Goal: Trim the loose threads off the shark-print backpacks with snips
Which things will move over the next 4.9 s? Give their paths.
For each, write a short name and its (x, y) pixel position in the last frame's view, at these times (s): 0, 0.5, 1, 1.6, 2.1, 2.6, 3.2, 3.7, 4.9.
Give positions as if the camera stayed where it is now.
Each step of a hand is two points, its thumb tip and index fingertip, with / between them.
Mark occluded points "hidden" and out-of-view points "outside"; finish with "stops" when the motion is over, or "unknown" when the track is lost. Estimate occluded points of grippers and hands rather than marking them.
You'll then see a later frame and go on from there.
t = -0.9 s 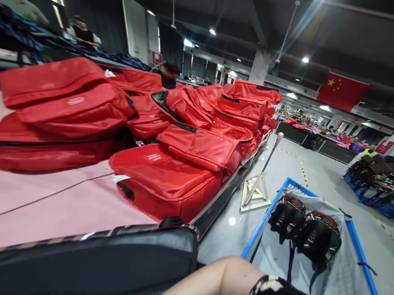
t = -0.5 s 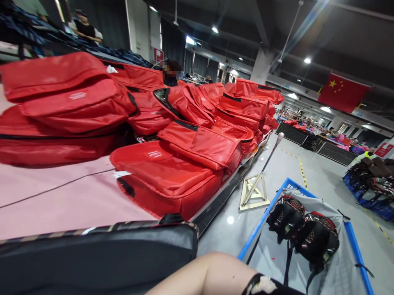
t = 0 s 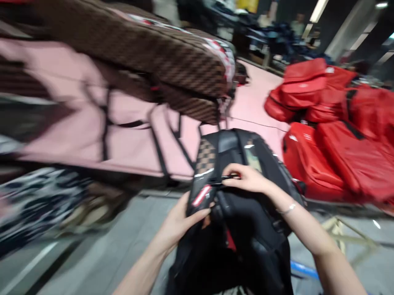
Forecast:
checkered shark-print backpack: (246, 193) (233, 199) (230, 199) (228, 198) (223, 201) (225, 203) (230, 201) (228, 201) (235, 190)
black thread snips with red ribbon: (228, 177) (214, 177) (209, 171) (206, 172) (192, 186) (194, 188) (205, 173) (201, 177) (209, 176)
left hand: (213, 207)/(208, 196) (187, 217)/(190, 198) (186, 217)/(187, 199) (185, 218)/(189, 196) (187, 217)/(191, 197) (192, 215)/(193, 195) (177, 198)/(186, 197) (178, 199)/(187, 202) (188, 202)/(195, 203)
right hand: (215, 187)/(218, 184) (205, 186)/(210, 182) (203, 185)/(205, 179) (200, 186)/(204, 180) (188, 199)/(191, 191) (186, 204)/(192, 197) (206, 177)/(205, 171) (201, 182)/(204, 175) (207, 184)/(210, 176)

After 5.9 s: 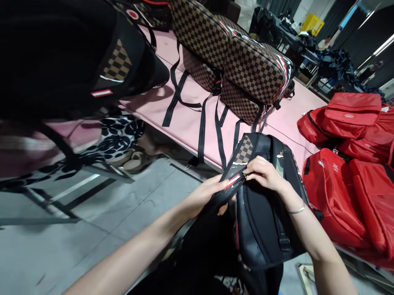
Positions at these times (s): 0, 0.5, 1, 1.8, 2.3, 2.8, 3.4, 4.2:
checkered shark-print backpack: (266, 199) (266, 201) (266, 201) (268, 206) (274, 202) (274, 200) (274, 198) (273, 196)
black thread snips with red ribbon: (246, 175) (248, 172) (243, 175) (259, 174) (262, 184) (280, 206) (262, 207) (259, 203)
left hand: (233, 181)/(233, 186) (231, 181)/(233, 184) (231, 177)/(235, 184) (228, 170)/(245, 194) (246, 185)/(252, 196) (253, 199)/(258, 191) (256, 206)/(256, 187) (254, 207)/(255, 189)
right hand: (247, 179)/(245, 175) (251, 178)/(249, 172) (246, 180)/(244, 175) (248, 183)/(254, 168) (271, 181)/(265, 178) (270, 206)/(273, 200) (268, 208)/(264, 219) (265, 204)/(261, 216)

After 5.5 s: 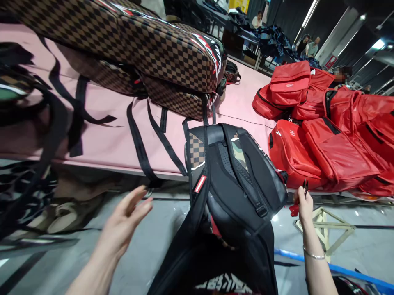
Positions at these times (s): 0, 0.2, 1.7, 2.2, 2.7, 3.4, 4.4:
checkered shark-print backpack: (235, 182) (235, 182) (243, 183) (245, 164) (253, 164) (254, 164) (259, 168)
black thread snips with red ribbon: (305, 190) (300, 194) hidden hidden (285, 226) hidden hidden
left hand: (148, 197)/(147, 195) (178, 188)/(185, 186) unknown
right hand: (299, 188)/(298, 197) (295, 192)/(291, 189) (324, 199)/(308, 185) (210, 249)/(191, 244) (290, 225)/(279, 224) unknown

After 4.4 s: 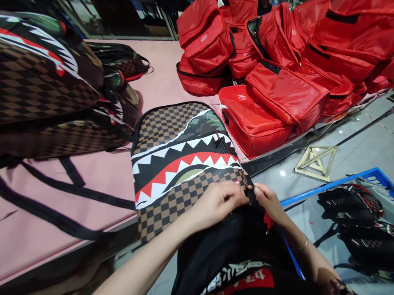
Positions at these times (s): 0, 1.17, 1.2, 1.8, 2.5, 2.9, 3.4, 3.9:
black thread snips with red ribbon: hidden (254, 173) (254, 173) (252, 174) (250, 174) (248, 175) (242, 176) (241, 177)
left hand: (247, 198)/(247, 203) (214, 188)/(214, 193) stops

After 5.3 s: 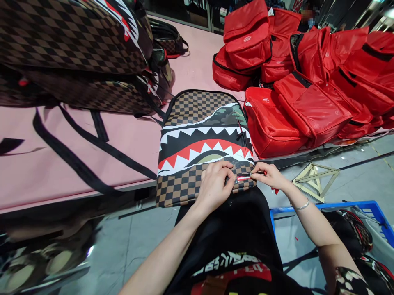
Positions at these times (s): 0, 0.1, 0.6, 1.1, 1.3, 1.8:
black thread snips with red ribbon: (255, 174) (267, 176) (244, 195) (240, 191) (245, 192) (263, 178)
left hand: (233, 176)/(233, 181) (233, 176)/(232, 181) (233, 176)/(233, 182) (233, 176)/(233, 182) (232, 181)/(232, 185) (232, 223)/(246, 208)
right hand: (252, 177)/(254, 177) (255, 177)/(256, 180) (250, 194)/(240, 206) (243, 187)/(236, 197) (251, 192)/(241, 200) (265, 181)/(263, 175)

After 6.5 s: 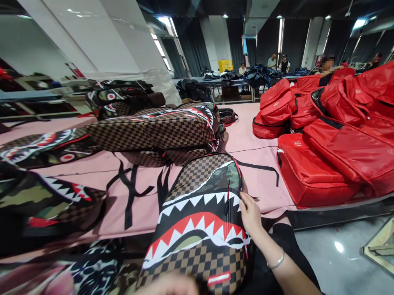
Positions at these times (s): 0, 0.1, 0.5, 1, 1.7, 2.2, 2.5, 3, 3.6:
checkered shark-print backpack: (200, 229) (201, 232) (198, 232) (192, 242) (218, 240) (238, 243) (237, 240) (238, 240) (242, 240)
black thread snips with red ribbon: hidden hidden (242, 221) (238, 231) (260, 197) (257, 204) (257, 204) (286, 192) (277, 202)
right hand: (242, 201)/(239, 193) (238, 209)/(238, 196) (241, 223)/(239, 205) (237, 232)/(232, 219) (249, 202)/(249, 192) (262, 214)/(261, 201) (263, 214)/(260, 202) (281, 203)/(272, 195) (263, 197)/(261, 204)

